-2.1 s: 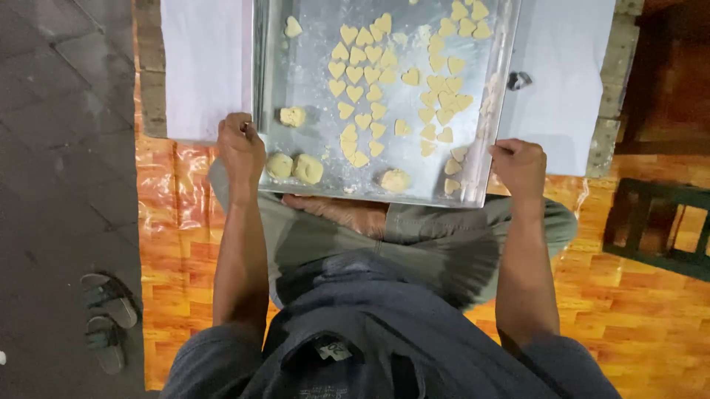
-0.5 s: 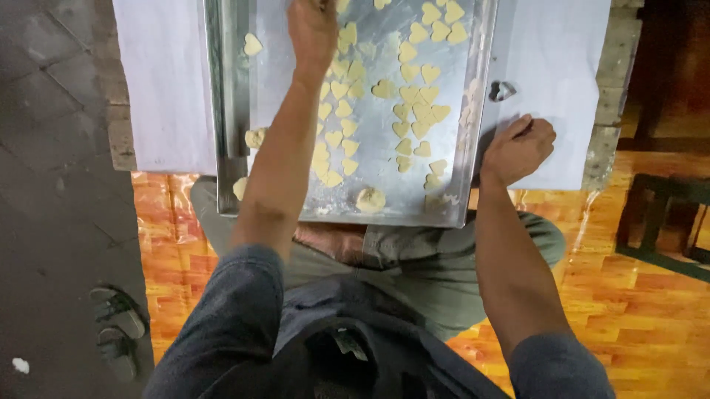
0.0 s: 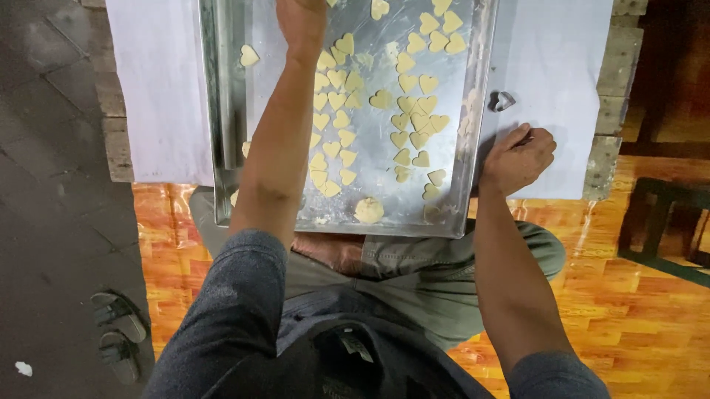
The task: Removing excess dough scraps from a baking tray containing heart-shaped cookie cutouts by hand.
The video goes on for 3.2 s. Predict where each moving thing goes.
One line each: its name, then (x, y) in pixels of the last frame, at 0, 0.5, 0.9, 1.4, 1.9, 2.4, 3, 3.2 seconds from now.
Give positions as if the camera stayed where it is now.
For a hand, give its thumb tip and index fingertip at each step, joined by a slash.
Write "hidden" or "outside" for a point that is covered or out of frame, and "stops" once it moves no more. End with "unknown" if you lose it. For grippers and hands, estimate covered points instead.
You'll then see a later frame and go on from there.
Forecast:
heart-shaped dough cutout: (346, 43) (346, 43) (356, 46) (337, 23) (308, 15) (313, 7) hidden hidden
right hand: (527, 125)/(527, 132) (527, 124)/(528, 132) (525, 126)/(527, 134) (524, 140)/(525, 147) stops

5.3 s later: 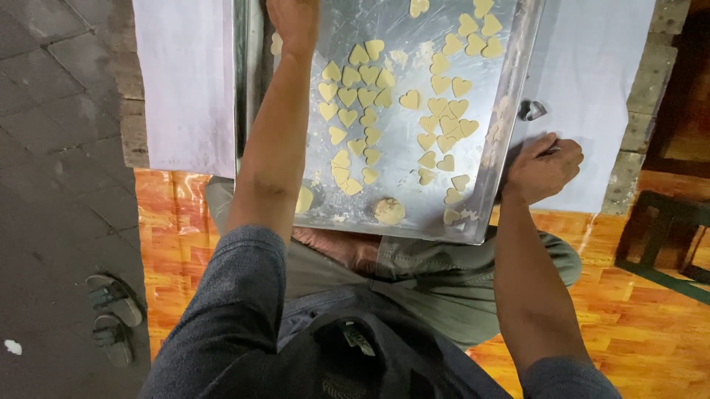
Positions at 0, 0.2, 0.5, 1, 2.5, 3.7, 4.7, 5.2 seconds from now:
heart-shaped dough cutout: (375, 49) (375, 49) (372, 47) (375, 48) outside hidden hidden hidden

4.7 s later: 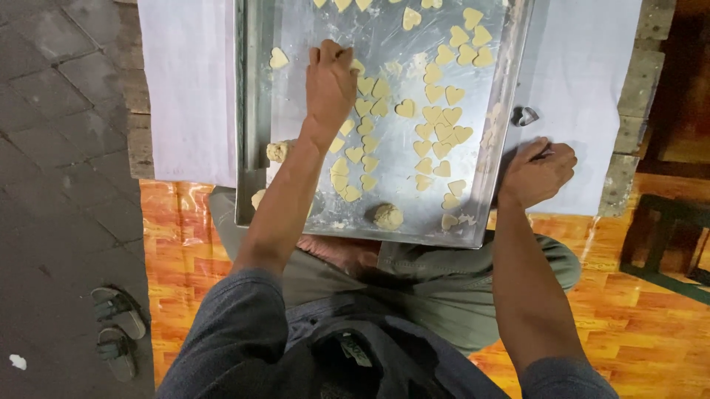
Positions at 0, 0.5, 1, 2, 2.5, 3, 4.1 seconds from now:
heart-shaped dough cutout: (356, 67) (357, 65) (313, 9) hidden hidden hidden hidden
heart-shaped dough cutout: (278, 58) (278, 58) hidden hidden hidden hidden (352, 209)
left hand: (350, 72)/(351, 50) (353, 67)/(351, 66) (304, 16)/(305, 14) (296, 3)/outside (305, 26)/(309, 5) (297, 122)/(297, 100) (348, 197)/(351, 191)
right hand: (544, 139)/(548, 149) (545, 140)/(548, 149) (543, 141)/(547, 150) (543, 140)/(547, 150) (544, 144)/(550, 152) (554, 158)/(556, 160) (407, 217)/(409, 203)

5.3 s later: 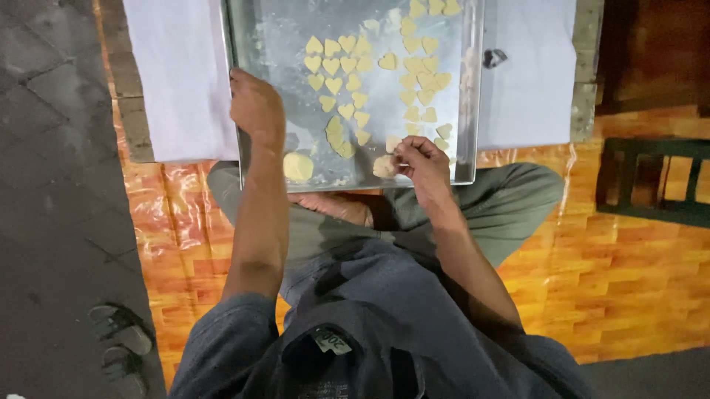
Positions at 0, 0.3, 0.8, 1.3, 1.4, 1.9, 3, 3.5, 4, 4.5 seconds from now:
steel rolling pin: (241, 50) (232, 52) (212, 77) (232, 87) stops
heart-shaped dough cutout: (393, 144) (401, 139) (408, 139) (397, 118) (392, 108) (371, 61) outside hidden hidden hidden
left hand: (258, 83)/(238, 76) (249, 84)/(240, 84) (211, 101)/(201, 108) (276, 87)/(256, 65) (277, 81)/(254, 64) (274, 76)/(251, 57) (274, 68)/(246, 46) (275, 67)/(246, 46) (276, 70)/(247, 49) (278, 77)/(250, 54)
right hand: (404, 148)/(404, 145) (413, 146)/(412, 143) (422, 146)/(423, 139) (403, 125)/(406, 116) (399, 116)/(402, 106) (384, 66)/(382, 61) outside unknown

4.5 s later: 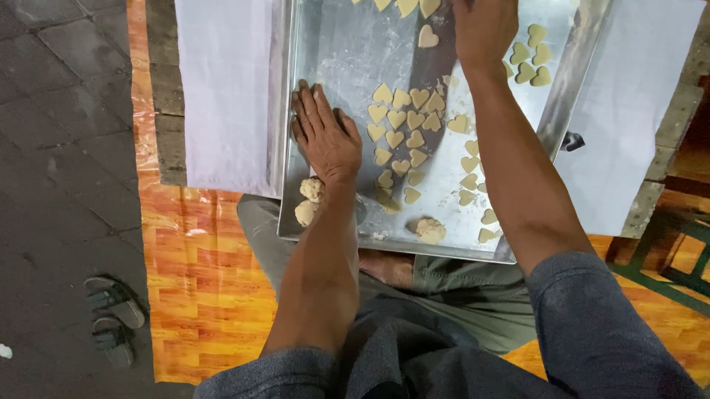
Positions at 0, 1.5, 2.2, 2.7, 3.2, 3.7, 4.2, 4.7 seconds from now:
heart-shaped dough cutout: (428, 37) (450, 8) stops
floury heart-shaped dough cutout: hidden hidden (474, 34) (485, 14) (475, 10) (485, 14) (494, 19) (494, 19)
right hand: outside (452, 19)/(458, 2) (489, 34)/(492, 14) (491, 11)/(492, 1) (476, 23)/(473, 11) outside outside outside

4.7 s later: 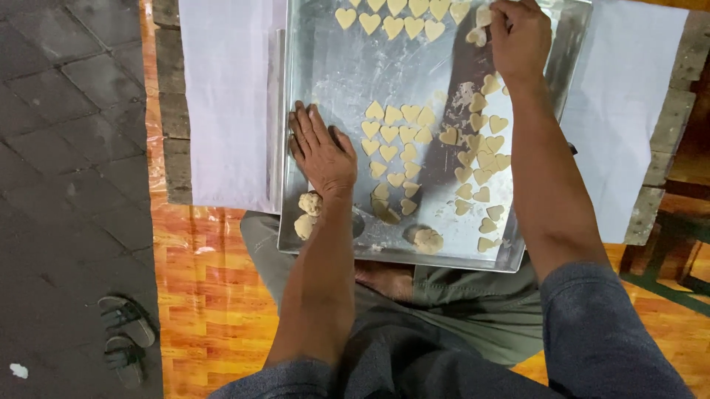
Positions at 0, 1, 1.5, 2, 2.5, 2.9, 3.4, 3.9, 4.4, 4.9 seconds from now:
floury heart-shaped dough cutout: (476, 37) (458, 56) (449, 50) (457, 45) (453, 33) (455, 27) (458, 25) (453, 28) stops
right hand: (496, 13)/(493, 3) (462, 55)/(468, 50) (460, 60)/(449, 49) (459, 53)/(453, 37) (454, 47)/(456, 30) (453, 40)/(457, 27) (454, 39)/(459, 24) (438, 40)/(440, 33) (542, 90)/(545, 73) (595, 176)/(582, 182)

